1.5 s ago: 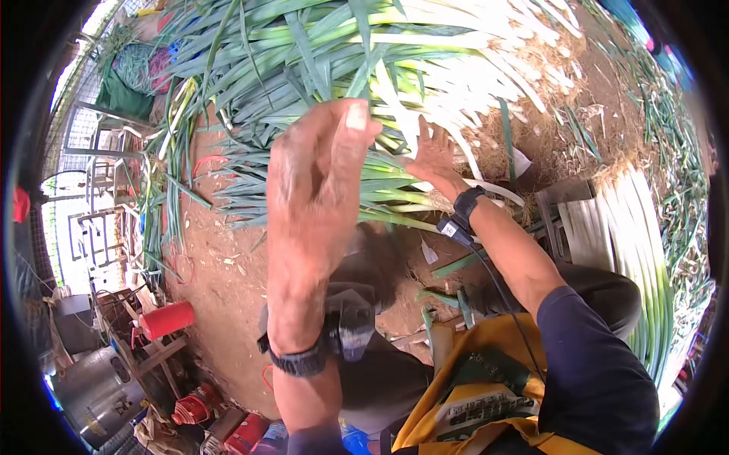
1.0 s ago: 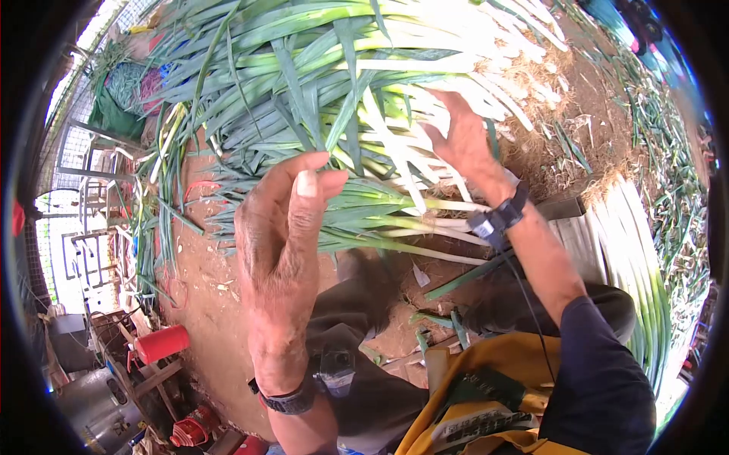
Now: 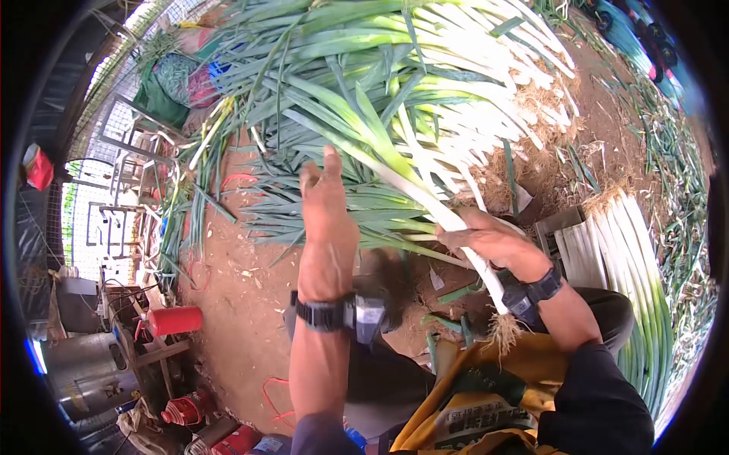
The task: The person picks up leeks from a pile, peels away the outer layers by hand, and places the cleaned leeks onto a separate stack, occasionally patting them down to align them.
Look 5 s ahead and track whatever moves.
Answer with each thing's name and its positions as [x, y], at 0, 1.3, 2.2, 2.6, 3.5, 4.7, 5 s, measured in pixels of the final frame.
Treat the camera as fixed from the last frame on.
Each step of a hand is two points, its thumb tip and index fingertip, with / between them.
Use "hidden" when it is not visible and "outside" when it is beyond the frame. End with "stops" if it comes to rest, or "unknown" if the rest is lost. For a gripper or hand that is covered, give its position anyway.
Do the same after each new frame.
pair of leeks: [393, 168] [439, 245] [453, 254] [435, 252] [455, 241] [374, 232] [351, 221]
left hand: [326, 146]/[323, 158] [431, 215]/[451, 212] [437, 251]/[420, 198] [397, 238]/[384, 180] [373, 205]/[402, 198] [344, 199]/[358, 198] [295, 200]/[311, 193]
right hand: [442, 238]/[447, 239] [490, 385]/[499, 314] [532, 368]/[529, 340] [519, 366]/[527, 330] [538, 381]/[540, 340] [515, 322]/[514, 291] [536, 339]/[563, 311]

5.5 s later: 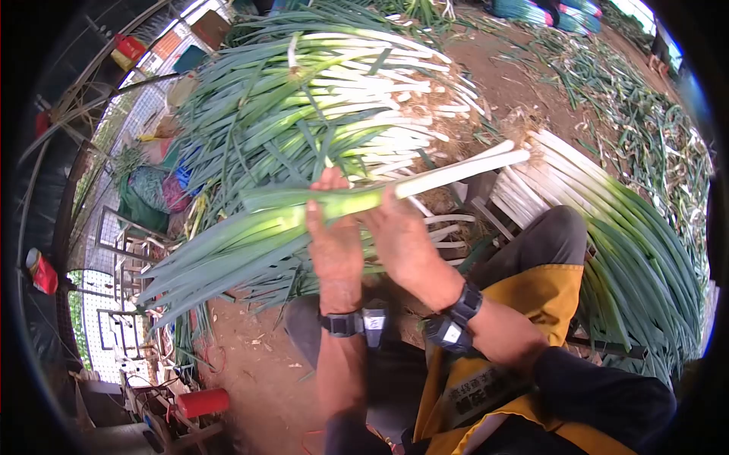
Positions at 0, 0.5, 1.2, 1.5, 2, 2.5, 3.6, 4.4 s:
pair of leeks: [342, 202] [483, 121] [367, 171] [345, 198] [363, 224] [542, 41] [627, 197] [628, 200]
left hand: [308, 198]/[322, 182] [395, 219]/[387, 176] [411, 208]/[390, 186] [385, 223]/[391, 211] [405, 251]/[409, 227] [338, 215]/[361, 176] [539, 192]/[535, 182] [566, 163]/[565, 148]
right hand: [389, 183]/[365, 185] [510, 105]/[481, 88] [378, 167]/[361, 137] [401, 252]/[400, 183] [403, 293]/[400, 262] [530, 35]/[522, 2] [646, 237]/[652, 216] [635, 222]/[642, 203]

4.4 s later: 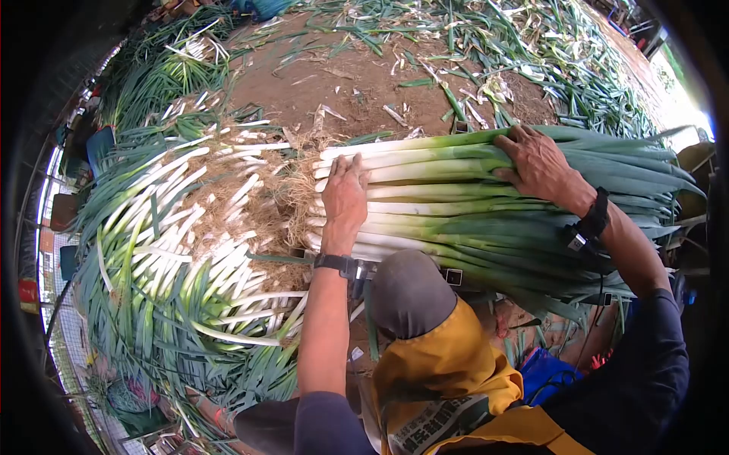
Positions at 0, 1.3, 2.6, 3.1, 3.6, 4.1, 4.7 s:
pair of leeks: [478, 154] [443, 150] hidden hidden hidden hidden hidden
pair of leeks: hidden hidden [151, 307] [154, 316] [192, 401] [194, 384] [184, 425]
single slender leek: hidden hidden hidden hidden [160, 343] [179, 325] [179, 347]
left hand: [368, 173]/[357, 154] [387, 180]/[354, 146] [253, 382]/[243, 369] [231, 401]/[214, 389] [188, 387]/[203, 365] [223, 374]/[221, 366] [196, 410]/[193, 396]
right hand: [504, 177]/[502, 142] [484, 178]/[471, 150] [177, 284]/[168, 250] [182, 272]/[179, 255] [252, 414]/[243, 395] [238, 328]/[246, 317] [252, 418]/[231, 407]

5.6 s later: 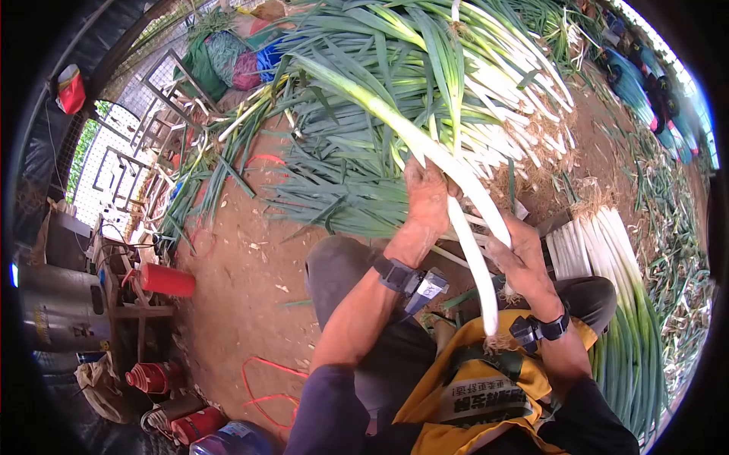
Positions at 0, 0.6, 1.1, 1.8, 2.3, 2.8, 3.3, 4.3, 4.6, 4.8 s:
pair of leeks: [393, 123] [393, 126] [406, 128] [409, 131] [428, 137] [407, 118] [419, 114] [432, 135] [438, 118] [464, 113]
left hand: [426, 147]/[439, 149] [399, 147]/[436, 146] [412, 155]/[432, 143] [436, 151]/[431, 161] [450, 153]/[437, 147] [440, 141]/[417, 120] [460, 153]/[444, 135] [456, 154]/[458, 164] [468, 152]/[464, 151] [488, 169]/[481, 157]
right hand: [486, 240]/[480, 218] [495, 242]/[496, 208] [492, 253]/[501, 219] [467, 267]/[473, 233] [462, 273]/[468, 239] [466, 291]/[460, 272] [467, 279]/[471, 260] [483, 282]/[496, 247] [476, 316]/[477, 260] [541, 225]/[562, 170]

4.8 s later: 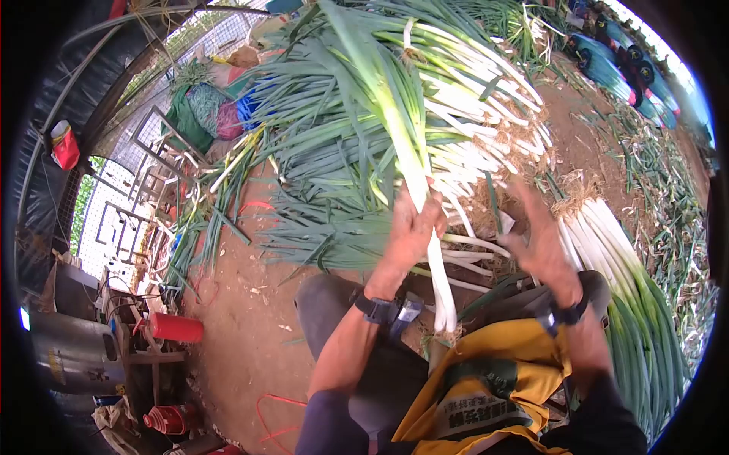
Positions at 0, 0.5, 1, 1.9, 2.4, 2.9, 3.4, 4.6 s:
pair of leeks: [404, 148] [538, 224] [618, 286] [632, 298] [629, 304] [633, 299] [639, 297] [629, 275]
left hand: [439, 196]/[433, 185] [484, 259]/[494, 227] [562, 284]/[573, 259] [606, 252]/[615, 252] [602, 261]/[609, 257] [601, 249]/[609, 244] stops
right hand: [506, 237]/[516, 180] [587, 222]/[567, 196] [664, 318]/[675, 278] [650, 352]/[661, 331] [648, 365]/[659, 343] [649, 352]/[661, 331] [661, 326]/[672, 304] [644, 294]/[647, 282]

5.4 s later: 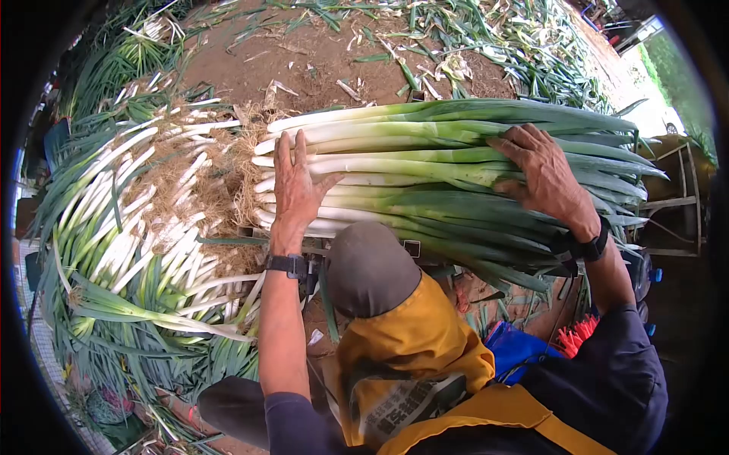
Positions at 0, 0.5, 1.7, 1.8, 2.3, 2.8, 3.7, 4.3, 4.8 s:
pair of leeks: [439, 167] [427, 173] [377, 154] [380, 154] [380, 154] [355, 151] stops
left hand: [338, 175]/[297, 131] [340, 172]/[295, 133] [335, 163]/[303, 141] [336, 167]/[303, 145] [342, 164]/[285, 135] [332, 166]/[290, 141] [338, 174]/[294, 141] [339, 184]/[291, 154] [343, 181]/[295, 144]
right hand: [504, 185]/[497, 142] [497, 190]/[490, 150] [495, 168]/[478, 134] [496, 167]/[475, 132] [496, 163]/[473, 126] [446, 170]/[419, 130] [430, 169]/[388, 129] [431, 182]/[388, 151] [421, 171]/[382, 147]

